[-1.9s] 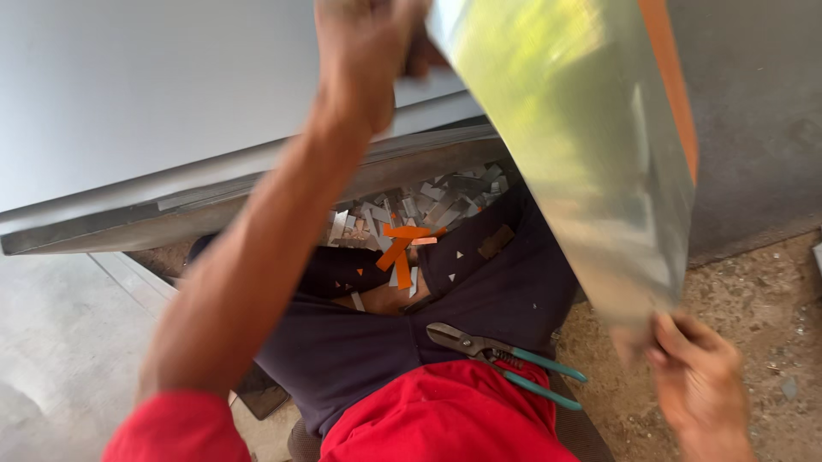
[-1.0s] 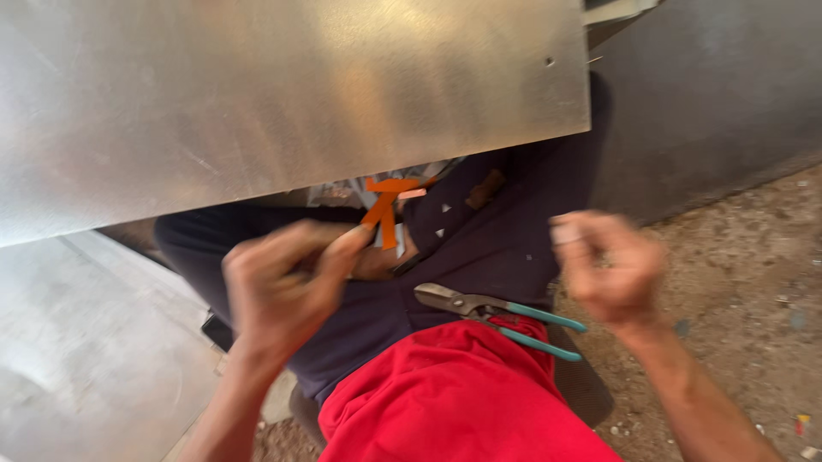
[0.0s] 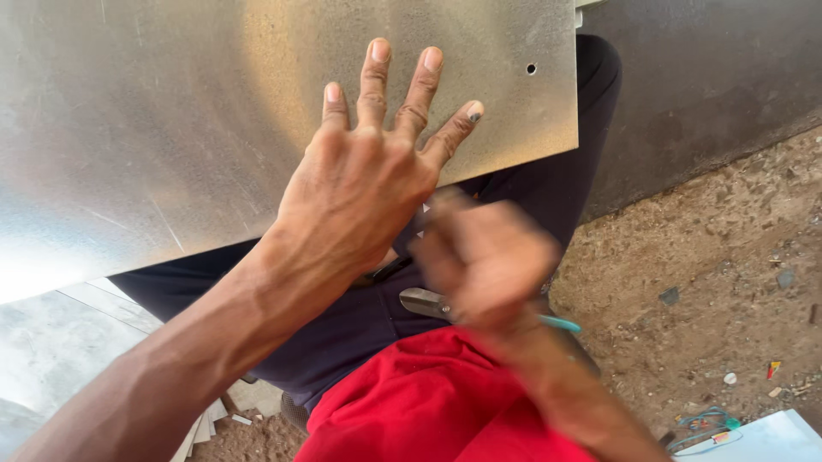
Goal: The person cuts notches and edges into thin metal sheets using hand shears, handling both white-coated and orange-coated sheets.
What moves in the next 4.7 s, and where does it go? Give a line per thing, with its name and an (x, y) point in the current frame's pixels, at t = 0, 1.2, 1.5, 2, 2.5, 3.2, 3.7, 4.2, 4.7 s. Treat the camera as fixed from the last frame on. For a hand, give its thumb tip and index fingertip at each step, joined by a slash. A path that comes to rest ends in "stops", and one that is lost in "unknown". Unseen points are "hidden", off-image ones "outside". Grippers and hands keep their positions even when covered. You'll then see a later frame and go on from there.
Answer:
large shiny metal sheet with orange patch: (270, 115) (306, 149) (273, 164) (255, 236) (235, 267) (257, 204) (314, 173) (288, 175) (267, 187)
teal-handled tin snips: (450, 309) (450, 309) (459, 299) (491, 290) (443, 262) (480, 273) (479, 262) (466, 255) (454, 238)
small brown notched metal template: hidden (518, 197) (508, 182) stops
left hand: (399, 159)/(494, 83) (453, 212)/(481, 154) (404, 147)/(425, 148) (312, 320)/(300, 309) (341, 330)/(364, 314) (385, 233)/(395, 213) (417, 207)/(425, 193) (408, 230)/(412, 217) (402, 248)/(413, 246)
right hand: (430, 232)/(449, 211) (526, 221)/(537, 196) (521, 320)/(515, 293) (552, 318)/(517, 288) (549, 288)/(518, 266) (488, 365)/(455, 322) (472, 346)/(451, 300) (451, 325)/(438, 304) (420, 303)/(433, 289)

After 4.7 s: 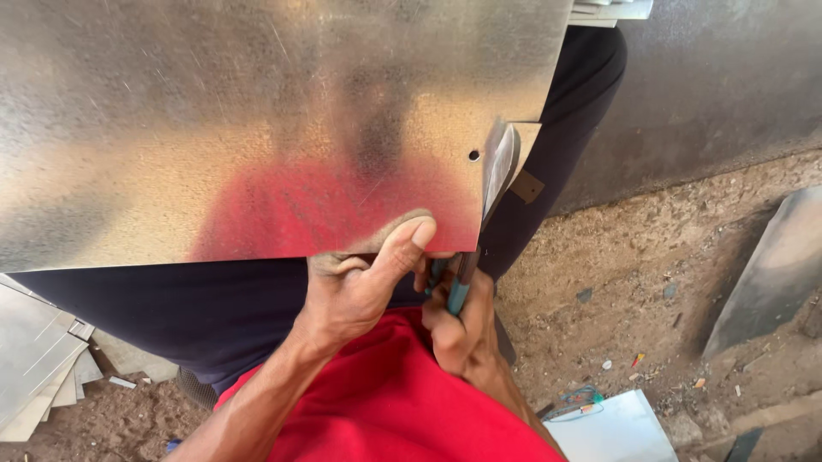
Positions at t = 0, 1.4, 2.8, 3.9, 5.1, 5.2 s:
large shiny metal sheet with orange patch: (270, 126) (364, 59) (272, 156) (264, 192) (328, 141) (321, 143)
teal-handled tin snips: (475, 231) (573, 245) (515, 299) (399, 307) (508, 239) (505, 239)
left hand: (422, 235)/(430, 234) (525, 165)/(520, 153) (332, 268)/(319, 248) (353, 302)/(323, 263) (494, 175)/(500, 155) (488, 176)/(493, 156)
right hand: (432, 302)/(430, 280) (506, 325)/(489, 269) (595, 333)/(542, 281) (537, 273)/(542, 263) (481, 316)/(463, 288) (478, 312)/(463, 290)

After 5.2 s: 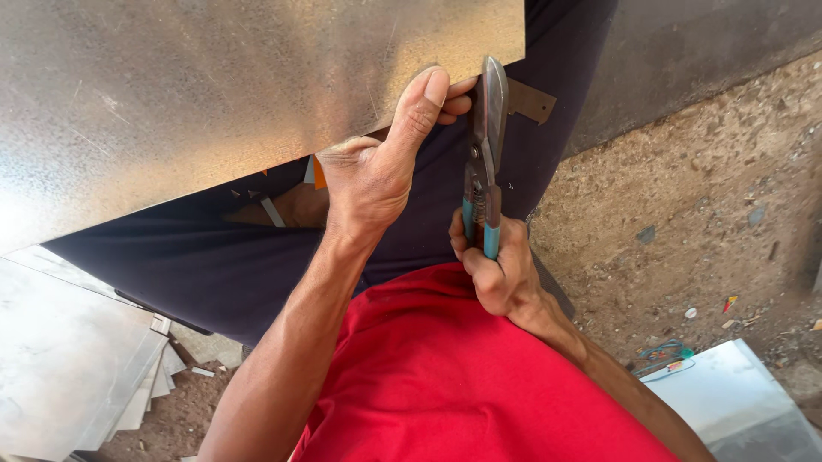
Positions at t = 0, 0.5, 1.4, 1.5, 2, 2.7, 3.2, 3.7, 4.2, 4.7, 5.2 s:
large shiny metal sheet with orange patch: (244, 87) (213, 103) (230, 77) (242, 78) (245, 82) (225, 73) (228, 57) (262, 35) (229, 43) (222, 50) (185, 75)
teal-handled tin snips: (484, 169) (495, 172) (504, 161) (478, 173) (536, 154) (510, 154) (484, 161) (545, 191) (528, 183) (540, 196) (546, 166)
left hand: (435, 94)/(444, 72) (386, 116)/(394, 91) (421, 96)/(428, 69) (439, 94)/(444, 63) (404, 105)/(416, 87) (414, 89)/(419, 72) (457, 88)/(458, 66) (523, 61)/(534, 58) (554, 61)/(558, 67) (469, 158)/(419, 163) (63, 233)/(80, 233)
right hand: (475, 256)/(459, 236) (520, 259)/(501, 226) (495, 283)/(472, 231) (444, 289)/(427, 248) (559, 232)/(550, 216) (516, 265)/(496, 230) (477, 248)/(481, 242) (533, 273)/(527, 266) (527, 262)/(521, 256) (528, 269)/(522, 258) (543, 251)/(531, 245)

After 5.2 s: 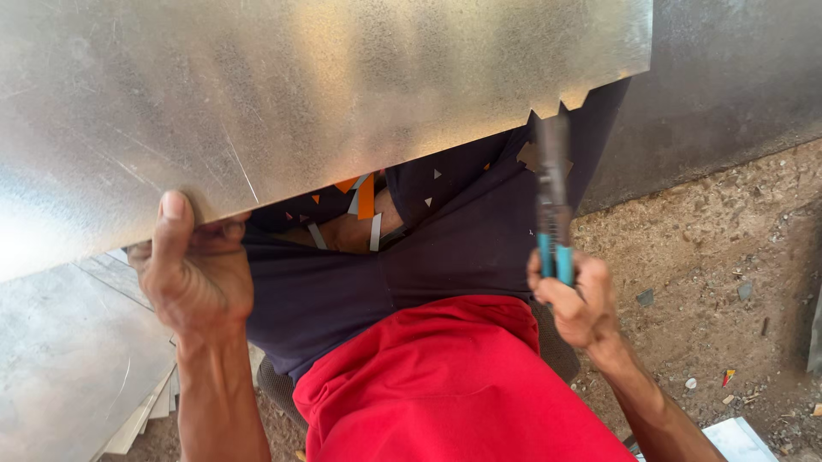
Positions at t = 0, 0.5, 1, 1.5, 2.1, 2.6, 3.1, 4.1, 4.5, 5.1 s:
large shiny metal sheet with orange patch: (289, 100) (312, 122) (306, 130) (291, 126) (296, 127) (305, 127) (227, 170) (191, 228) (224, 193) (206, 215)
teal-handled tin snips: (554, 212) (510, 221) (522, 173) (481, 189) (534, 177) (547, 187) (553, 176) (411, 194) (444, 173) (405, 230)
left hand: (169, 204)/(181, 206) (382, 154)/(403, 144) (375, 154)/(395, 141) (462, 125)/(462, 107) (480, 91)/(491, 104) (457, 195)/(430, 136) (139, 304)/(148, 277) (231, 249)/(271, 222) (255, 217)/(286, 200) (351, 205)/(367, 183)
right hand: (548, 285)/(537, 281) (554, 294)/(516, 249) (572, 220)/(568, 218) (439, 282)/(430, 261) (552, 232)/(549, 225) (555, 285)/(532, 264) (567, 266)/(545, 249) (489, 230)/(464, 216) (521, 215)/(514, 211) (395, 325)/(391, 310)

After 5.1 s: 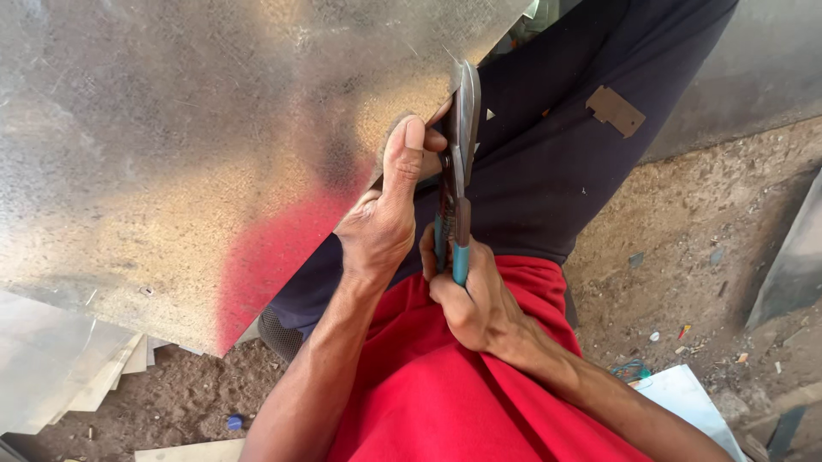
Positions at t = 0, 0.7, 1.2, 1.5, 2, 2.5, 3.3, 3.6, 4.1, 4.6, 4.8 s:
large shiny metal sheet with orange patch: (225, 135) (224, 110) (220, 100) (266, 111) (186, 100) (268, 42) outside outside outside outside outside
teal-handled tin snips: (457, 180) (529, 215) (506, 231) (506, 231) (506, 231) (506, 231) (506, 231) (506, 231) (506, 231) (523, 227) (501, 236)
small brown notched metal template: (615, 112) (615, 112) hidden hidden hidden (568, 65) (562, 17) outside (538, 75) (523, 126) (519, 142)
left hand: (415, 141)/(429, 117) (448, 87)/(447, 65) (70, 292)/(158, 191) (126, 265)/(105, 305) (239, 256)/(220, 266) (419, 105)/(432, 134) (409, 109)/(411, 93) (416, 104)/(421, 125) (406, 100)/(406, 108) (362, 107)/(368, 98) (549, 81)/(543, 92)
right hand: (443, 285)/(432, 269) (551, 257)/(553, 252) (547, 108)/(533, 95) (518, 32)/(526, 56) (529, 49)/(539, 39) (583, 75)/(598, 46) (572, 116)/(547, 97) outside (570, 36)/(561, 27) (597, 287)/(593, 247) (558, 283)/(559, 275)

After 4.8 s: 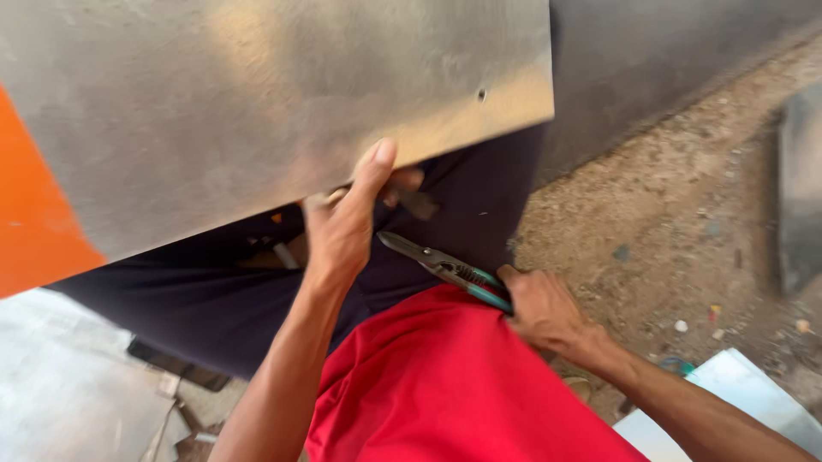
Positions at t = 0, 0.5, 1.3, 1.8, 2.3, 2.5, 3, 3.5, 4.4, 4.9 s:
large shiny metal sheet with orange patch: (263, 109) (313, 99) (304, 122) (225, 134) (146, 213) (158, 227) (151, 253) (162, 242) (183, 205) (173, 215)
teal-handled tin snips: (456, 269) (510, 217) (502, 228) (527, 236) (429, 246) (384, 259) (362, 261) (352, 254) (387, 237) (428, 197)
left hand: (383, 156)/(392, 160) (461, 131)/(468, 128) (453, 152)/(459, 140) (404, 233)/(392, 244) (153, 328)/(154, 316) (233, 329)/(238, 312) (225, 338)/(237, 325) (253, 331)/(261, 332) (246, 317)/(222, 321) (264, 279)/(277, 266)
right hand: (515, 302)/(515, 293) (533, 289)/(492, 258) (500, 291)/(484, 282) (526, 255)/(518, 242) (484, 288)/(449, 273) (448, 305)/(401, 283) (420, 305)/(386, 284) (408, 288)/(398, 282) (429, 252)/(425, 245) (477, 221)/(452, 219)

